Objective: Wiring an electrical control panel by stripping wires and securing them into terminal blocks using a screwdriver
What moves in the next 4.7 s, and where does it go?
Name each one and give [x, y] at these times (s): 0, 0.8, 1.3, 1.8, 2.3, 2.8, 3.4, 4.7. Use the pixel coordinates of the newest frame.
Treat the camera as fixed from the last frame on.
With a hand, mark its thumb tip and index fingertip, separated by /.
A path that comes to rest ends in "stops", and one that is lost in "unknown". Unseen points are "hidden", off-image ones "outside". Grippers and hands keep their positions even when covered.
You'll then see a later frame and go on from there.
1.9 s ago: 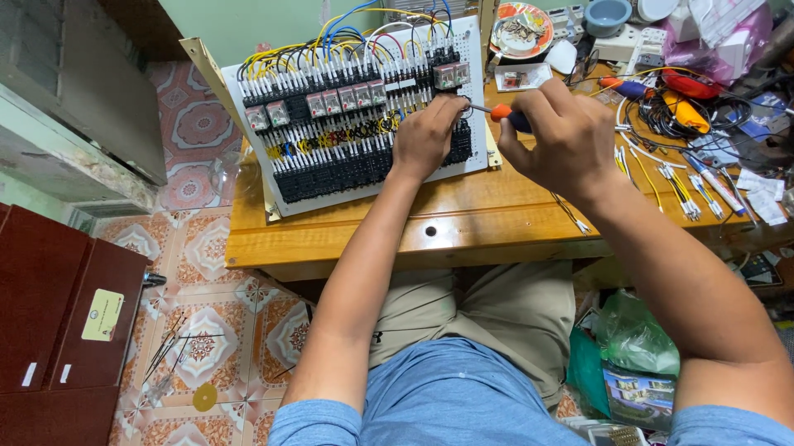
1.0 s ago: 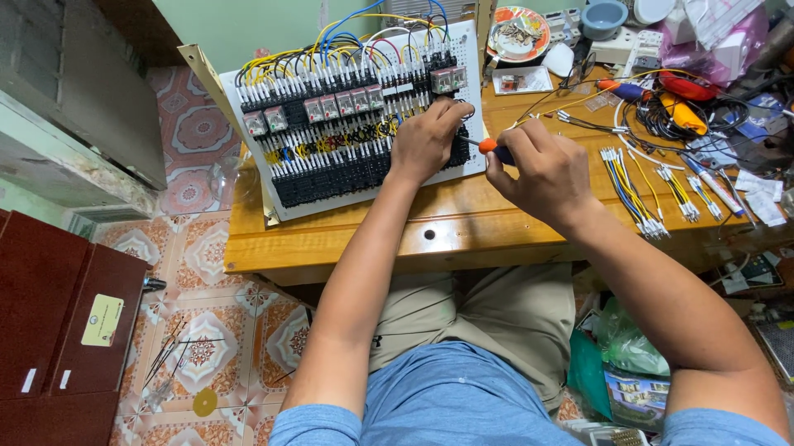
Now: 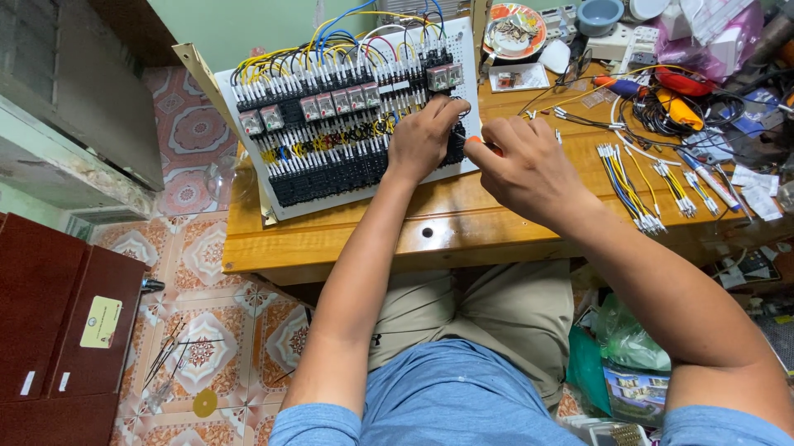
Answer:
orange and blue screwdriver: [475, 142] [477, 142] [477, 143] [477, 141] [475, 142] [473, 145] [532, 141] [515, 177]
left hand: [452, 116]/[469, 106] [445, 115]/[465, 93] [443, 117]/[467, 95] [443, 118]/[466, 97] [443, 118]/[466, 97] [444, 119]/[466, 98] [453, 114]/[463, 111] [465, 205]/[465, 212]
right hand: [489, 157]/[480, 151] [478, 146]/[481, 127] [477, 147]/[482, 122] [471, 154]/[482, 120] [473, 145]/[480, 123] [480, 152]/[482, 144] [508, 159]/[522, 138] [488, 179]/[483, 174]

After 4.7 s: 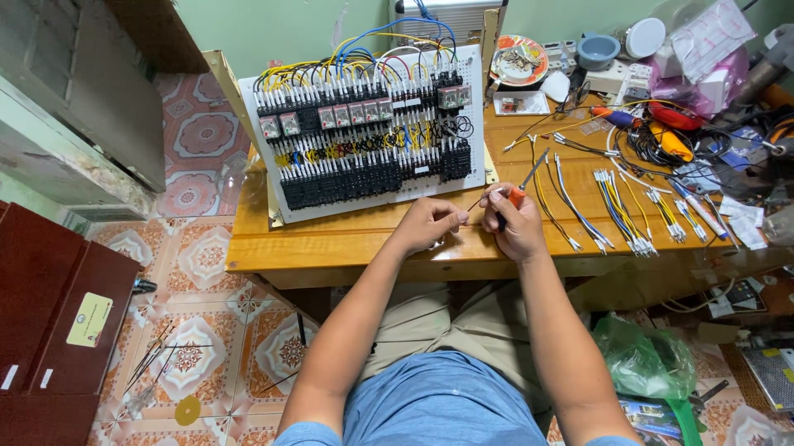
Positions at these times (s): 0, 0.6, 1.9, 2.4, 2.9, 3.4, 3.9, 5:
orange and blue screwdriver: [517, 195] [497, 200] [504, 196] [505, 196] [509, 196] [502, 198] [503, 196] [509, 197]
right hand: [491, 195]/[487, 190] [468, 205]/[470, 200] [470, 203]/[475, 199] [471, 200]/[474, 197] [474, 198]/[479, 195] [467, 202]/[473, 200] [471, 197]/[477, 199] [470, 197]/[478, 197]

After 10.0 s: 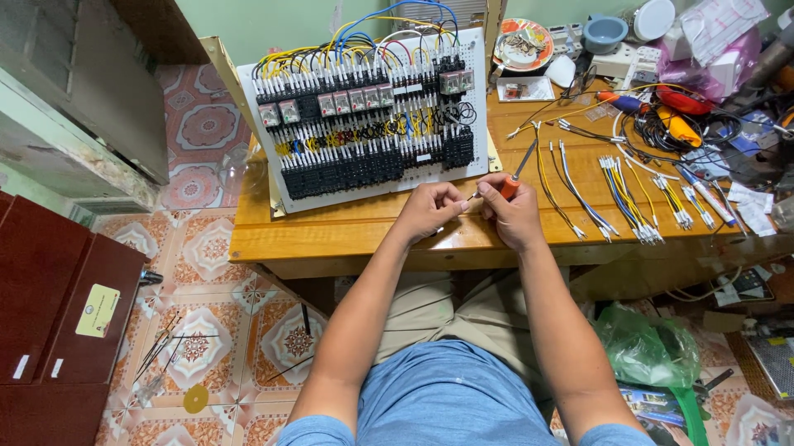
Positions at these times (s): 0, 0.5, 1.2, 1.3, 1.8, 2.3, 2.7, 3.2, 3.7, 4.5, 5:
orange and blue screwdriver: [511, 186] [512, 185] [512, 186] [512, 186] [511, 186] [511, 186] [512, 187] [520, 186] [522, 214] [542, 202] [544, 204]
short black wire with white ends: [466, 199] [467, 200] [467, 201] [467, 201] [467, 202] [466, 203] [467, 202] [471, 204] [482, 219] [485, 211] [485, 209]
left hand: [465, 207]/[465, 204] [464, 209]/[465, 205] [462, 209]/[463, 203] [463, 209]/[464, 203] [465, 210]/[463, 204] [467, 212]/[463, 205] [468, 213]/[464, 206] [476, 213]/[471, 210] [480, 227]/[475, 220] [480, 219]/[472, 215] [479, 213]/[473, 209]
right hand: [478, 186]/[478, 182] [478, 185]/[479, 182] [480, 185]/[483, 184] [480, 184]/[483, 184] [480, 185]/[483, 183] [480, 185]/[482, 185] [480, 186]/[483, 185] [496, 197]/[496, 188] [509, 214]/[507, 212] [524, 207]/[520, 201] [525, 208]/[523, 201]

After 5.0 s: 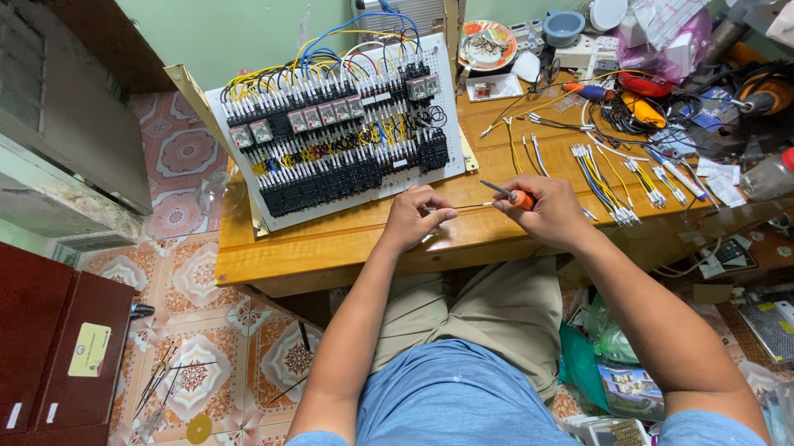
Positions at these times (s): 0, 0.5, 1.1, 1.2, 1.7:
left hand: [457, 213]/[450, 209] [448, 201]/[444, 195] [446, 198]/[441, 195] [446, 199]/[441, 196] [448, 202]/[444, 202]

